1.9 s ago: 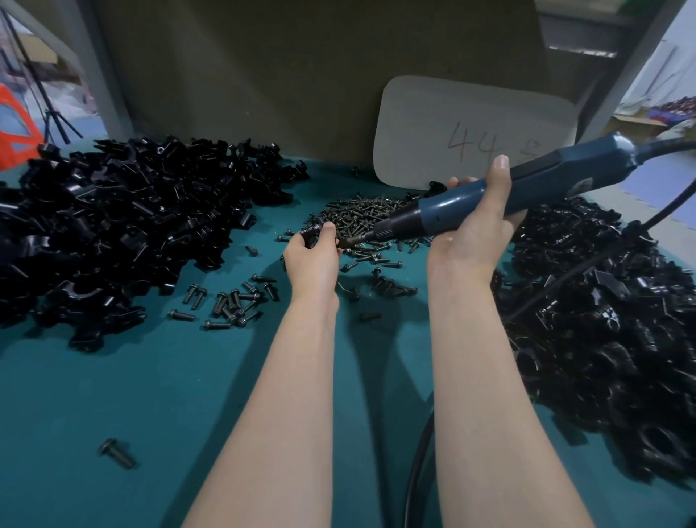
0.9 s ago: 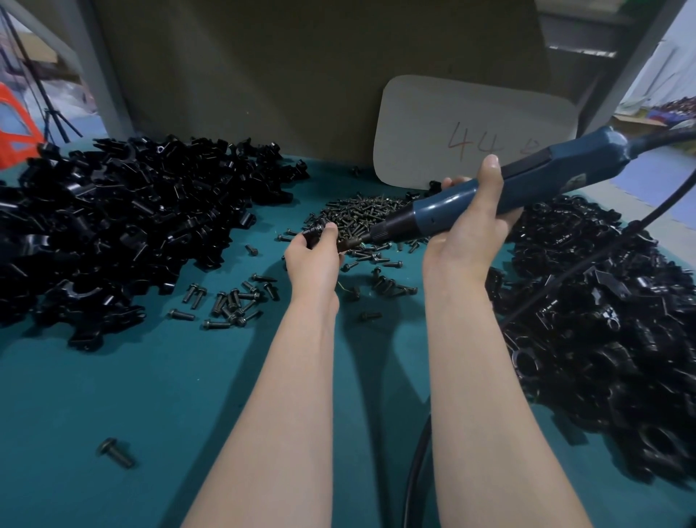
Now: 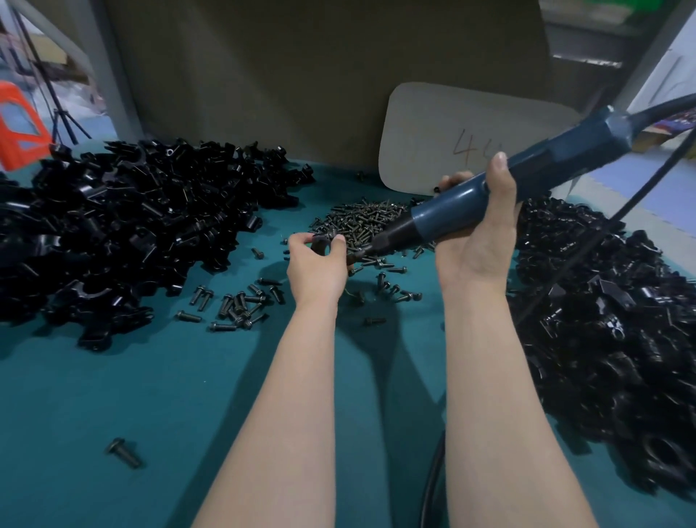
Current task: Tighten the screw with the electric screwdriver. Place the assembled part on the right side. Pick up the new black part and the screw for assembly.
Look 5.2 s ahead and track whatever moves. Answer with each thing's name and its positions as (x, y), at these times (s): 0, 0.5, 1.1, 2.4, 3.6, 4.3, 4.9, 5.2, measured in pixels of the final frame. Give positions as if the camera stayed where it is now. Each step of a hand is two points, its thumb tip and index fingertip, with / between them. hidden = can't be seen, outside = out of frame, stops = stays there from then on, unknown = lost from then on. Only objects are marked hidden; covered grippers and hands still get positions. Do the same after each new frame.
blue electric screwdriver: (502, 186) (431, 270) hidden (449, 259) stops
assembled black clamp: (323, 244) (332, 225) (462, 235) hidden hidden hidden hidden hidden
black clamp half: hidden hidden hidden hidden (474, 203) (471, 203) (501, 220) (485, 210)
left hand: (333, 233)/(319, 239) (351, 236)/(346, 208) (469, 227)/(468, 224) (209, 180)/(211, 167) (486, 210)/(485, 210) (492, 207)/(486, 211) (493, 214)/(498, 215) (497, 198)/(491, 199)
right hand: (483, 161)/(481, 157) (408, 254)/(447, 216) (500, 204)/(481, 214) (252, 214)/(253, 190) (513, 265)/(524, 260) (515, 257)/(534, 261) (528, 229)/(548, 250) (542, 207)/(569, 216)

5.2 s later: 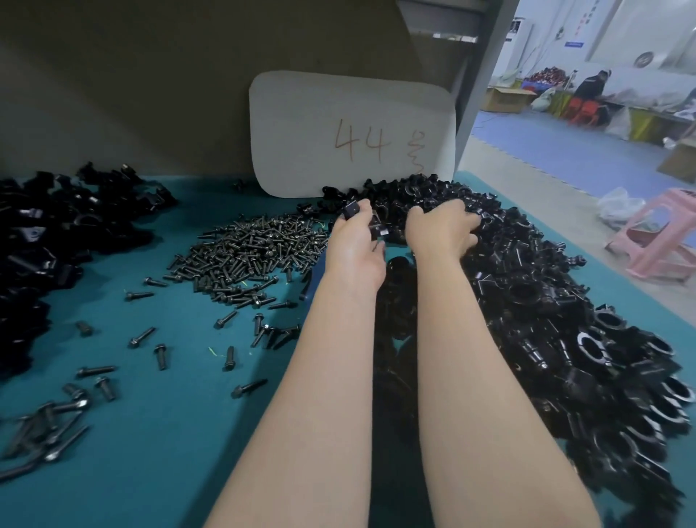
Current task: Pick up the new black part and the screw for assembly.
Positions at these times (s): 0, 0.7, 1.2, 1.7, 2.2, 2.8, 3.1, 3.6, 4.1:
black clamp half: (362, 219) (176, 288) (172, 294) (212, 275) (204, 269) (184, 285) (182, 290) (185, 291) (201, 270)
black clamp half: hidden (232, 276) (245, 276) (227, 276) (217, 275) (216, 280) (223, 287) (210, 294) (222, 269)
left hand: (370, 206)/(367, 205) (179, 274)/(193, 278) (178, 271)/(185, 279) (194, 269)/(207, 269) (211, 277)/(222, 260) (204, 269)/(204, 263) (196, 267)/(200, 271) (182, 263)/(204, 275) (217, 270)/(209, 247)
right hand: (419, 206)/(447, 208) (237, 261)/(231, 241) (249, 272)/(238, 257) (237, 272)/(220, 259) (231, 270)/(211, 256) (225, 272)/(217, 240) (239, 293)/(202, 261) (216, 295)/(215, 286) (213, 282)/(220, 260)

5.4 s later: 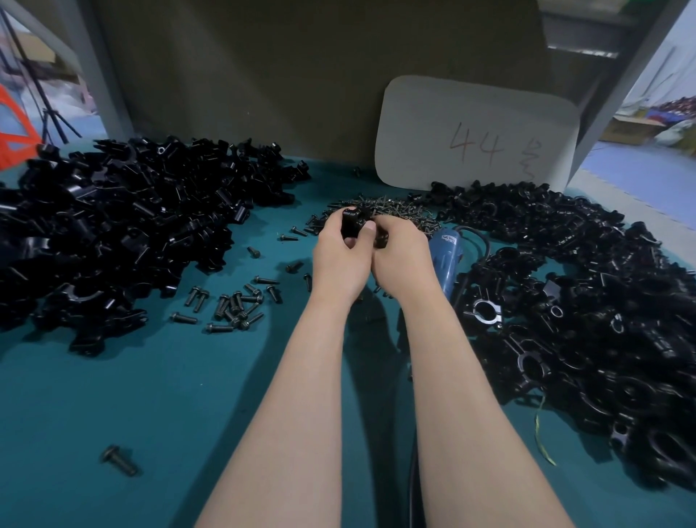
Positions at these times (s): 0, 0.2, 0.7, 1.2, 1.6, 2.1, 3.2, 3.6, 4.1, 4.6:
black clamp half: (352, 223) (338, 228) (332, 237) (326, 230) (352, 236) (362, 246) (325, 237) (339, 242) (342, 244) (334, 239)
black clamp half: (372, 230) (345, 230) (338, 242) (330, 234) (356, 241) (366, 250) (341, 241) (342, 246) (344, 248) (337, 243)
dark metal screw: hidden hidden hidden (383, 241) (370, 228) (367, 230) hidden hidden hidden hidden
left hand: (365, 221)/(363, 210) (350, 221)/(355, 223) (331, 227)/(336, 236) (338, 223)/(342, 228) (368, 224)/(350, 238) (372, 239)/(357, 249) (335, 223)/(342, 235) (334, 225)/(340, 236) (339, 227)/(346, 234) (329, 223)/(340, 235)
right hand: (364, 232)/(354, 230) (357, 241)/(356, 227) (377, 283)/(380, 270) (383, 234)/(384, 234) (379, 216)/(374, 216) (383, 221)/(372, 221) (397, 267)/(392, 260) (376, 293)/(371, 283) (378, 251)/(370, 248) (374, 278)/(379, 259)

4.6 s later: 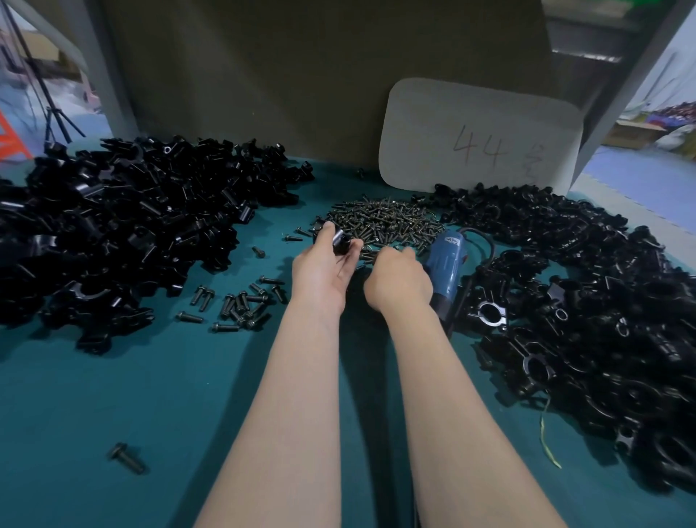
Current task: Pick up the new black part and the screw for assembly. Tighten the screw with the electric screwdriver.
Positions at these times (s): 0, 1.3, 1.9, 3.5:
blue electric screwdriver: (444, 278) (444, 278) (444, 278) (459, 217)
black clamp half: (339, 240) (329, 228) (335, 233) (322, 238)
black clamp half: (343, 244) (333, 232) (337, 239) (325, 241)
left hand: (334, 223)/(345, 236) (344, 219)/(347, 223) (349, 220)/(346, 221) (340, 230)/(339, 235)
right hand: (379, 279)/(384, 260) (362, 224)/(356, 228) (368, 234)/(361, 237) (463, 187)/(463, 197)

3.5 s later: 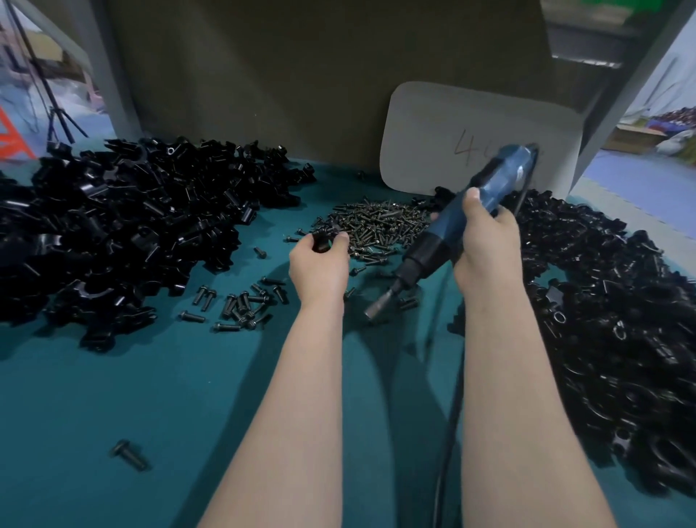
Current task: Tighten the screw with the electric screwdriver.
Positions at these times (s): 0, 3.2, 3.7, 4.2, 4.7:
blue electric screwdriver: (459, 220) (489, 239) (486, 237) (490, 222) (494, 220)
black clamp half: (323, 240) (341, 252) stops
black clamp half: (326, 243) (344, 256) stops
left hand: (341, 232)/(340, 237) (351, 250)/(335, 266) (350, 252)/(334, 265) (351, 254)/(336, 270) (355, 260)/(335, 271)
right hand: (463, 191)/(463, 201) (510, 218)/(503, 233) (510, 211)/(495, 225) (510, 196)/(498, 202) (521, 189)/(494, 190)

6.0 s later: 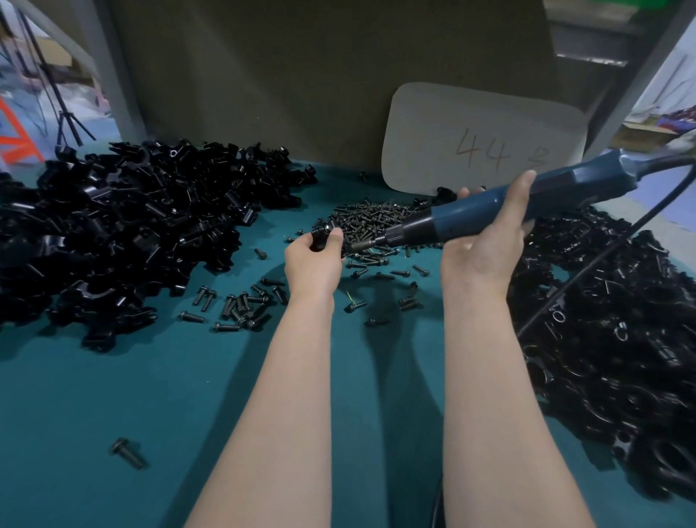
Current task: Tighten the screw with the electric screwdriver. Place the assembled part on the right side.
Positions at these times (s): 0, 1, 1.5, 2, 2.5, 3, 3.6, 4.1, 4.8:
blue electric screwdriver: (500, 206) (493, 200) (490, 198) (477, 158) (453, 212) (415, 263) stops
black clamp half: (322, 236) (317, 239) (317, 239) (322, 249) (329, 223) (338, 217) (391, 214) hidden hidden
black clamp half: (323, 241) (318, 243) (318, 243) (324, 251) (337, 237) (343, 228) (395, 223) hidden hidden
left hand: (335, 227)/(336, 236) (329, 226)/(331, 238) (327, 224)/(326, 238) (330, 238)/(334, 256) (325, 226)/(321, 230) (339, 223)/(339, 222) (382, 213)/(384, 207) (585, 279)/(581, 287) (293, 199)/(300, 188)
right hand: (511, 185)/(516, 196) (494, 173)/(504, 182) (489, 171)/(499, 179) (458, 141)/(461, 133) (446, 170)/(445, 185) (399, 244)/(437, 219) (405, 202)/(402, 208) (648, 290)/(663, 277) (346, 206)/(339, 199)

